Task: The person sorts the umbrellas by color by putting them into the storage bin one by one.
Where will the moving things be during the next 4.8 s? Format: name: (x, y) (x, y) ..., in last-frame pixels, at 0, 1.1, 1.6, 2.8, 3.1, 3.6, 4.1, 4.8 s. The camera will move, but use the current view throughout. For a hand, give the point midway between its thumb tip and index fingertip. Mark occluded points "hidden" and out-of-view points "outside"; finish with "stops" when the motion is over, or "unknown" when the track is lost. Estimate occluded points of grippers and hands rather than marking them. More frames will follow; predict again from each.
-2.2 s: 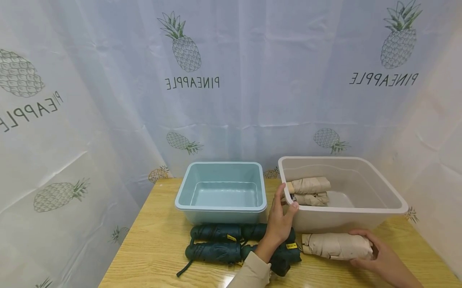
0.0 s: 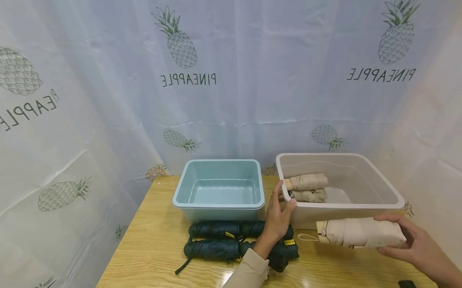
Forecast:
beige folded umbrella: (361, 233) (372, 213) (369, 201) (350, 172) (343, 167) (331, 162) (323, 163) (311, 168)
right hand: (381, 232) (394, 210) (391, 197) (369, 169) (360, 165) (346, 159) (337, 160) (323, 163)

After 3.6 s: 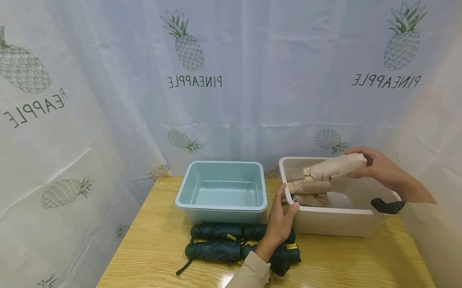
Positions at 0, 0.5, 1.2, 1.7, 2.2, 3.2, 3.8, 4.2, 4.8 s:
beige folded umbrella: (335, 167) (326, 168) (314, 173) (310, 174) (310, 176) stops
left hand: (292, 195) (293, 195) (293, 196) (292, 195) (292, 195) (291, 195) (291, 200) (286, 223) (205, 190)
right hand: (350, 164) (340, 165) (326, 168) (320, 171) (323, 174) (329, 170) (340, 196) (329, 219) (292, 241)

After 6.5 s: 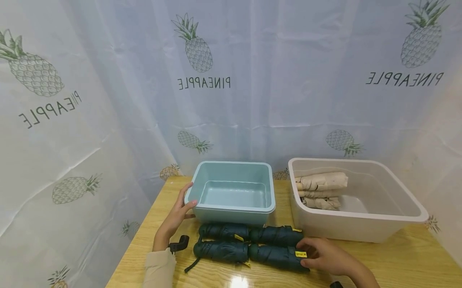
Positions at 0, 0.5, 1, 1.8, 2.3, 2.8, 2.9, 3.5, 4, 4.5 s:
dark green folded umbrella: (279, 256) (279, 256) (280, 256) (282, 252) (281, 252) (280, 251) (280, 251) (283, 249) (286, 242) (287, 237)
right hand: (301, 261) (300, 263) (299, 266) (299, 251) (297, 250) (298, 251) (299, 251) (303, 248) (307, 244) (310, 239)

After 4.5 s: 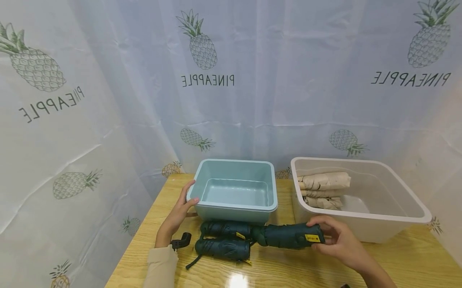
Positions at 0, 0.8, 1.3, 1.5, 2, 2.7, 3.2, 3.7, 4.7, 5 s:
dark green folded umbrella: (290, 236) (283, 235) (275, 216) (272, 208) (266, 191) (259, 179) (251, 173) (245, 171) (242, 171) (240, 172)
right hand: (312, 239) (305, 236) (297, 218) (294, 210) (288, 192) (278, 180) (270, 173) (261, 169) (252, 167) (249, 168)

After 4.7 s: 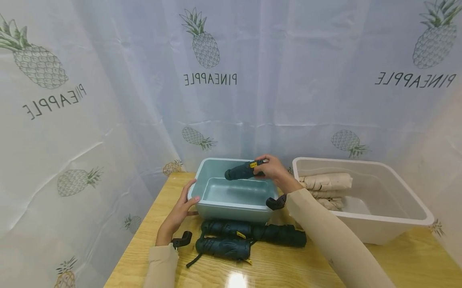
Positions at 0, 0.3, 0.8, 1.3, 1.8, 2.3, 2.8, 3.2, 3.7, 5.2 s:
dark green folded umbrella: (244, 171) (242, 173) (241, 176) (240, 181) (240, 183) (238, 185) (235, 192) stops
right hand: (254, 167) (252, 168) (248, 171) (247, 174) (248, 174) (247, 176) (247, 166) (262, 181) (289, 221) (296, 246)

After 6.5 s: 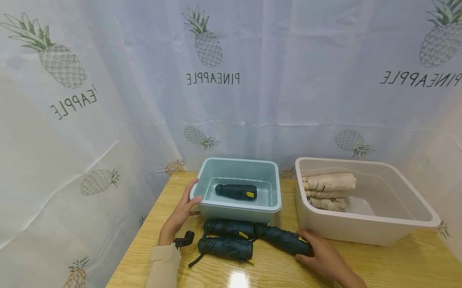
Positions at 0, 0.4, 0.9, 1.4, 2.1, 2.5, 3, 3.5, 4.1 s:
dark green folded umbrella: (284, 239) (285, 240) (284, 236) (284, 236) (287, 236) (287, 235) (286, 234) (284, 230) (284, 222)
right hand: (297, 249) (297, 248) (297, 242) (299, 243) (303, 243) (302, 242) (300, 242) (301, 238) (302, 230)

